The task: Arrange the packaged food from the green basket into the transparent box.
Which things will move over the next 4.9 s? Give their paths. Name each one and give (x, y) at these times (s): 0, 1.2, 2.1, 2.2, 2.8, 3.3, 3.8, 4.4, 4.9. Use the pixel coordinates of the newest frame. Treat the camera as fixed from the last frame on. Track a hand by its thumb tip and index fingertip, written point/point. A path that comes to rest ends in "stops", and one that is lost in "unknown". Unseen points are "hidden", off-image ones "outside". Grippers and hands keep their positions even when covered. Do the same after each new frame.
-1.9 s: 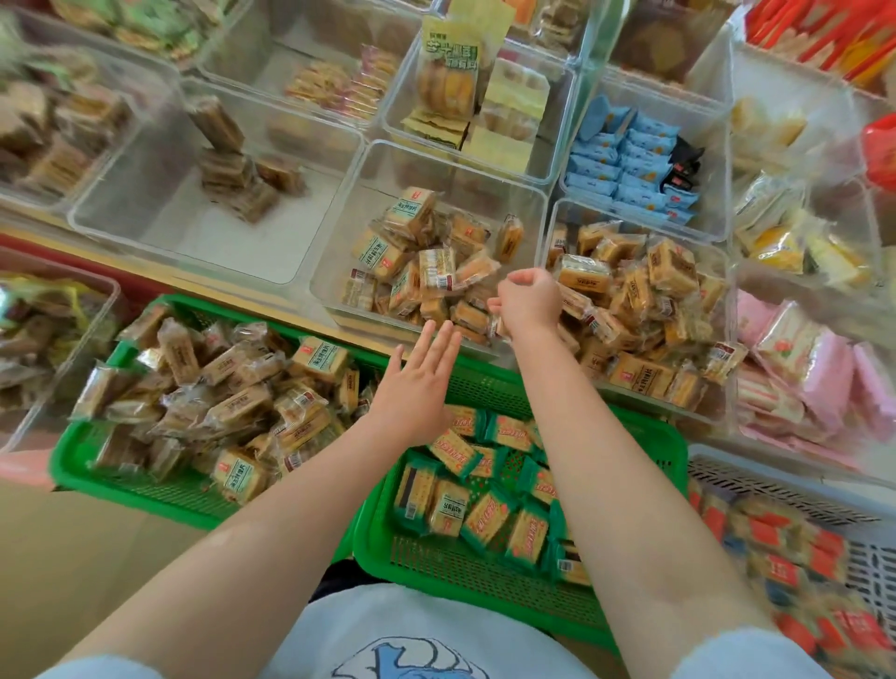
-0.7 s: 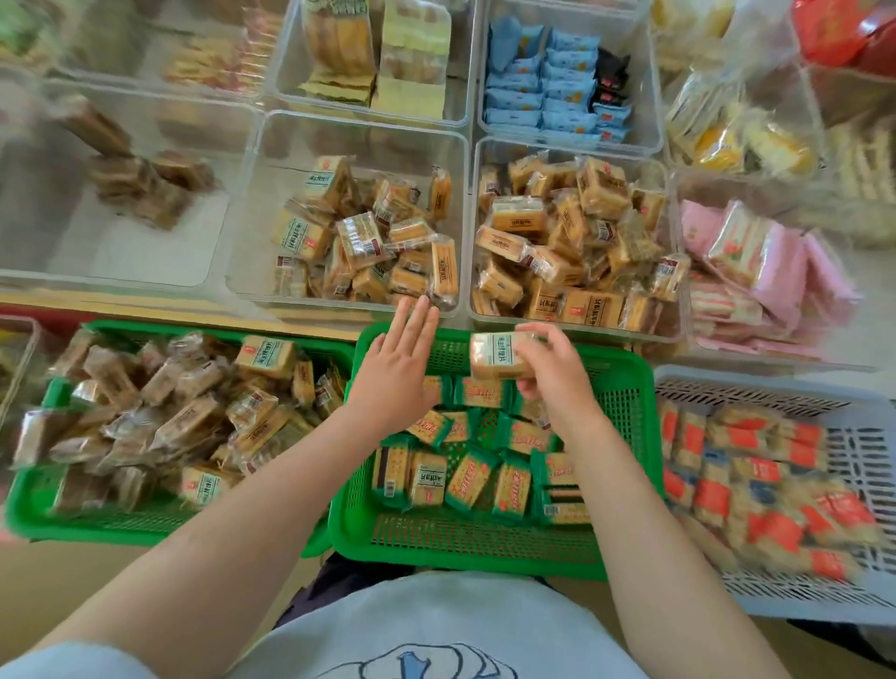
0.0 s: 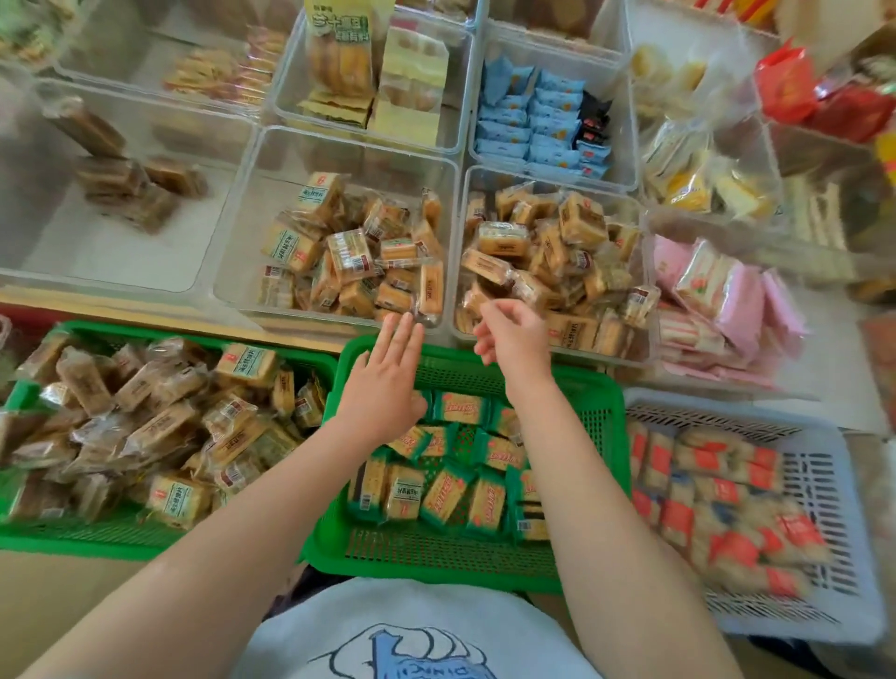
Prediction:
clear-wrapped golden cracker pack: hidden (402, 365) (357, 285) (357, 285) (357, 285) hidden hidden hidden hidden
green-label cracker pack: (405, 493) (405, 493) (405, 493) (399, 489) (424, 463) (371, 305) (349, 255) hidden hidden
left hand: (420, 391)/(415, 321) (401, 392)/(385, 337) (353, 431)/(354, 400) (345, 452)/(346, 421) (389, 474)/(387, 427) (367, 315)/(351, 294) (359, 294)/(352, 266) (283, 444)/(299, 435) (167, 467)/(191, 464)
right hand: (487, 311)/(482, 314) (441, 335)/(439, 336) (422, 428)/(429, 413) (398, 481)/(423, 439) (411, 452)/(444, 435) (458, 323)/(471, 307) (440, 371)/(458, 305) (418, 433)/(415, 426) (300, 457)/(297, 452)

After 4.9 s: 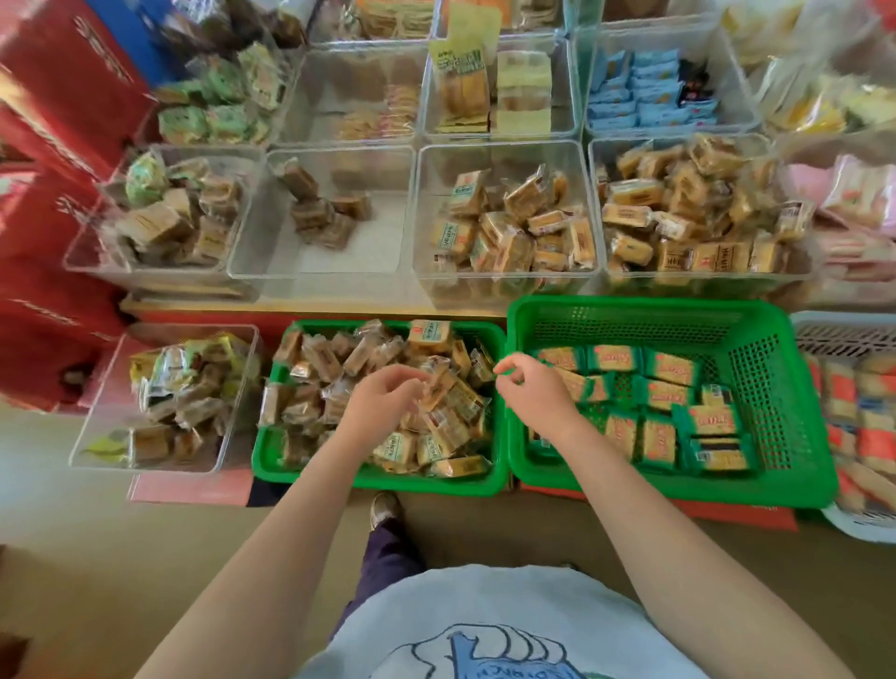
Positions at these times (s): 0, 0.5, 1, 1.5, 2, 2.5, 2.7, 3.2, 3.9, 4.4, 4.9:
green-label cracker pack: hidden (423, 374) (401, 313) (442, 228) (434, 261) stops
green-label cracker pack: (430, 333) (430, 333) (430, 333) (430, 333) (430, 333) (415, 337) (413, 335) (449, 224) (443, 237) stops
green-label cracker pack: hidden hidden hidden hidden hidden hidden hidden hidden (453, 352) (444, 331) (417, 304)
left hand: (415, 381)/(431, 378) (319, 363)/(335, 362) (357, 294)/(368, 277) (382, 305)/(369, 260) (380, 317)/(367, 259) (381, 312)/(367, 263) (383, 316)/(365, 262) (384, 316)/(369, 263) (378, 320)/(368, 265) (381, 314)/(379, 260) (387, 259)/(396, 269)
right hand: (501, 375)/(495, 374) (406, 381)/(416, 359) (403, 297)/(382, 319) (440, 226)/(452, 239) (448, 260)/(444, 269) (413, 331)/(432, 333) (410, 328)/(427, 325) (449, 226)/(466, 226) (449, 355)/(468, 348) (455, 317)/(449, 322) (425, 264)/(410, 297)

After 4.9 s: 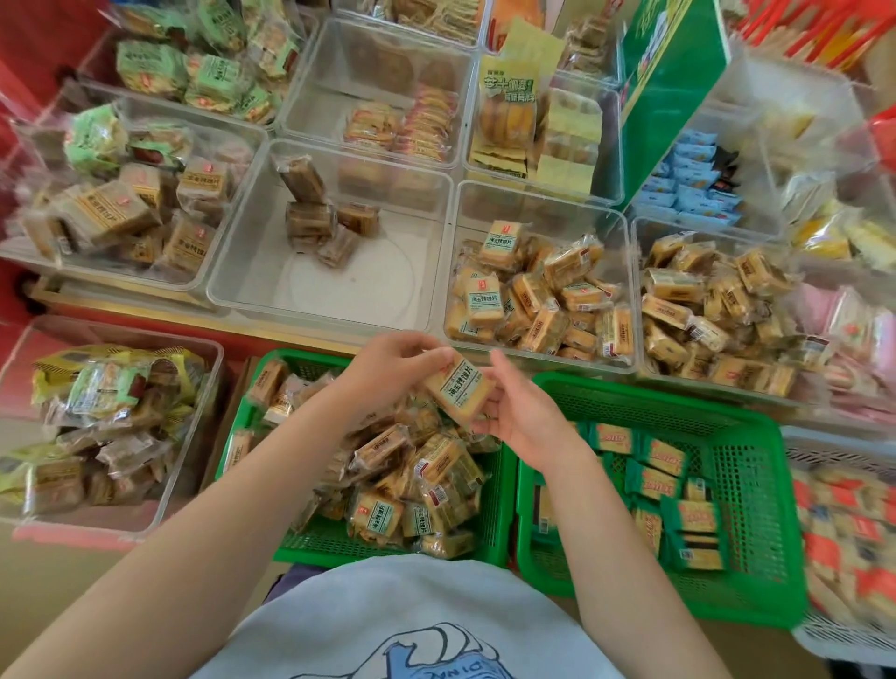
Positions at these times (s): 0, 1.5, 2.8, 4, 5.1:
green-label cracker pack: (459, 386) (516, 300) stops
brown cracker pack: hidden (378, 443) (398, 304) hidden (378, 274)
left hand: (452, 348)/(455, 356) (338, 422)/(348, 414) (353, 360)/(349, 306) (319, 358)/(341, 311) (327, 360)/(340, 310)
right hand: (486, 353)/(455, 378) (384, 445)/(394, 435) (401, 291)/(415, 286) (423, 320)/(408, 330) (382, 419)/(396, 391)

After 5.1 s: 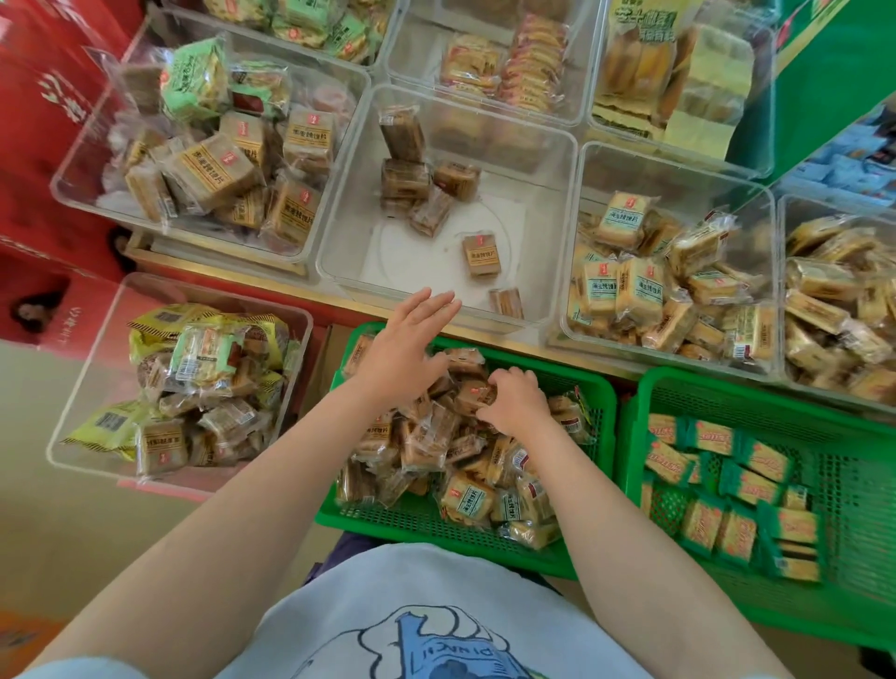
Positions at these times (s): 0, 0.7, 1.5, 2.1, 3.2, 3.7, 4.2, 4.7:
brown cracker pack: (476, 396) (478, 266) (468, 287) (468, 287) (468, 287) hidden hidden hidden
brown cracker pack: hidden hidden (453, 366) (516, 258) hidden hidden hidden hidden
brown cracker pack: hidden hidden hidden hidden (485, 273) (459, 263) (381, 272) (381, 272)
brown cracker pack: hidden hidden hidden hidden hidden (416, 418) (412, 430) (435, 259)
left hand: (442, 349)/(456, 294) (439, 346)/(449, 291) (416, 333)/(414, 283) (417, 337)/(417, 282) (356, 334)/(363, 270) stops
right hand: (479, 406)/(490, 375) (480, 275)/(496, 260) (467, 372)/(467, 346) (512, 267)/(527, 253) (492, 259)/(492, 264) (479, 265)/(482, 252) (412, 426)/(413, 407) (460, 254)/(474, 252)

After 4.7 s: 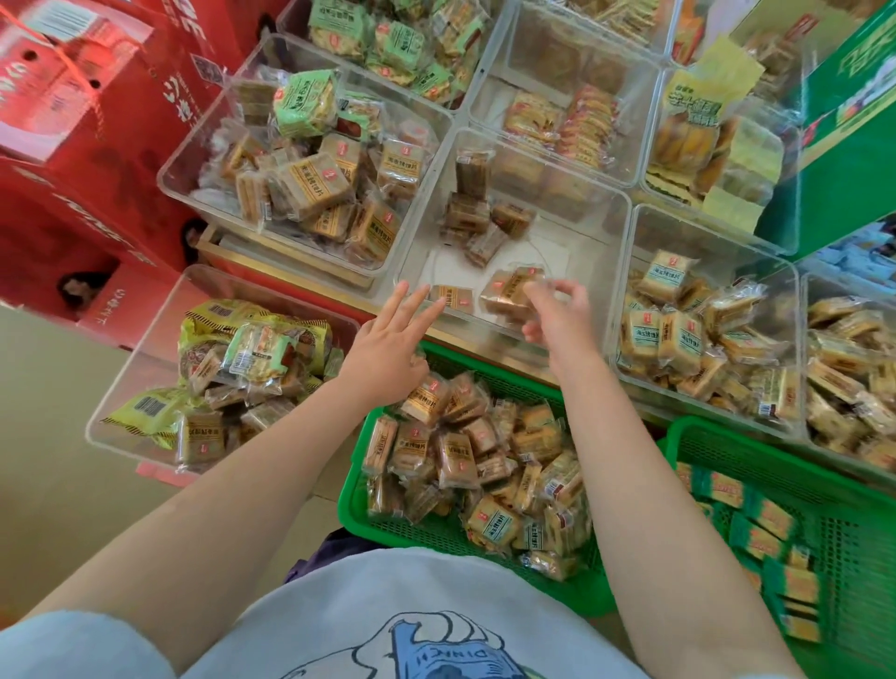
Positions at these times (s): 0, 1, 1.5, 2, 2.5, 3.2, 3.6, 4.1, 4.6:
brown cracker pack: (456, 459) (450, 449) (506, 290) (477, 300) stops
brown cracker pack: (426, 398) (426, 398) (426, 398) (426, 398) (426, 396) (514, 279) (459, 264) stops
brown cracker pack: hidden hidden hidden hidden hidden (456, 398) (456, 398) (440, 412) (521, 354)
left hand: (421, 353)/(438, 292) (418, 355)/(437, 294) (421, 354)/(437, 294) (414, 354)/(436, 293) (415, 354)/(439, 294) (419, 352)/(438, 293) (416, 352)/(437, 294) (418, 354)/(438, 296) (438, 332)/(441, 296)
right hand: (529, 290)/(540, 289) (444, 462)/(462, 428) (504, 289)/(516, 276) (478, 321)/(473, 332) (418, 407)/(453, 394) (533, 284)/(530, 290) (495, 379)/(482, 380) (437, 417)/(456, 406) (534, 332)/(531, 341)

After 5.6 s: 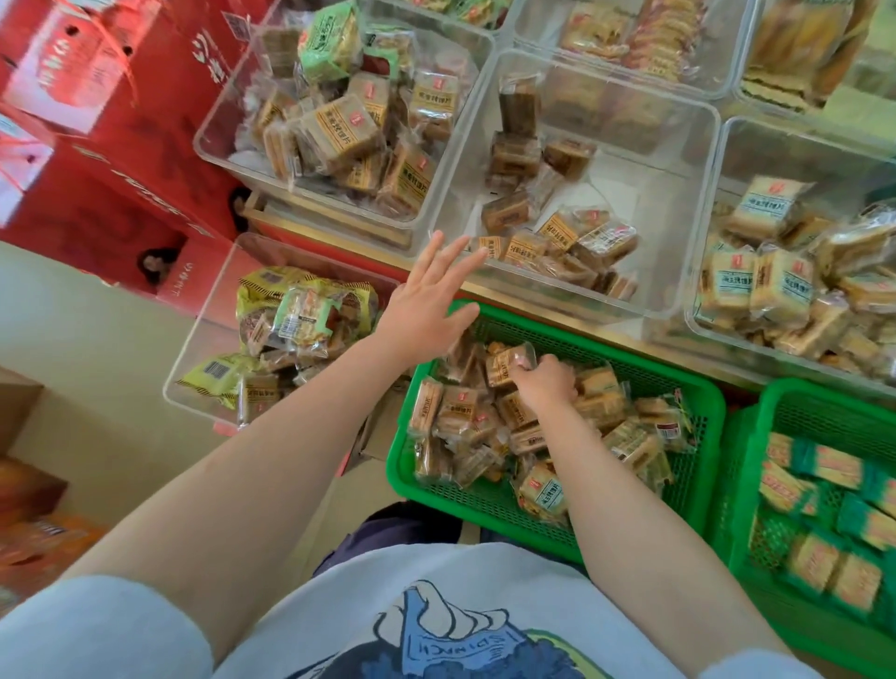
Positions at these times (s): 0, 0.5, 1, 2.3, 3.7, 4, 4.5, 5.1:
brown cracker pack: (510, 364) (556, 323) (566, 204) hidden hidden hidden hidden hidden
brown cracker pack: hidden hidden hidden (594, 231) (550, 242) hidden hidden hidden
brown cracker pack: hidden hidden hidden hidden (479, 318) (553, 173) (466, 216) (466, 216)
left hand: (473, 303)/(482, 247) (477, 282)/(480, 245) (477, 309)/(476, 245) (464, 318)/(488, 247) (426, 294)/(432, 270) (452, 307)/(461, 233) (422, 323)/(416, 291) (466, 344)/(449, 315)
right hand: (512, 362)/(532, 370) (563, 307)/(563, 307) (574, 317)/(566, 319) (608, 242)/(620, 242) (525, 322)/(515, 322) (574, 208)/(575, 171) (560, 254)/(550, 234) (492, 345)/(491, 338)

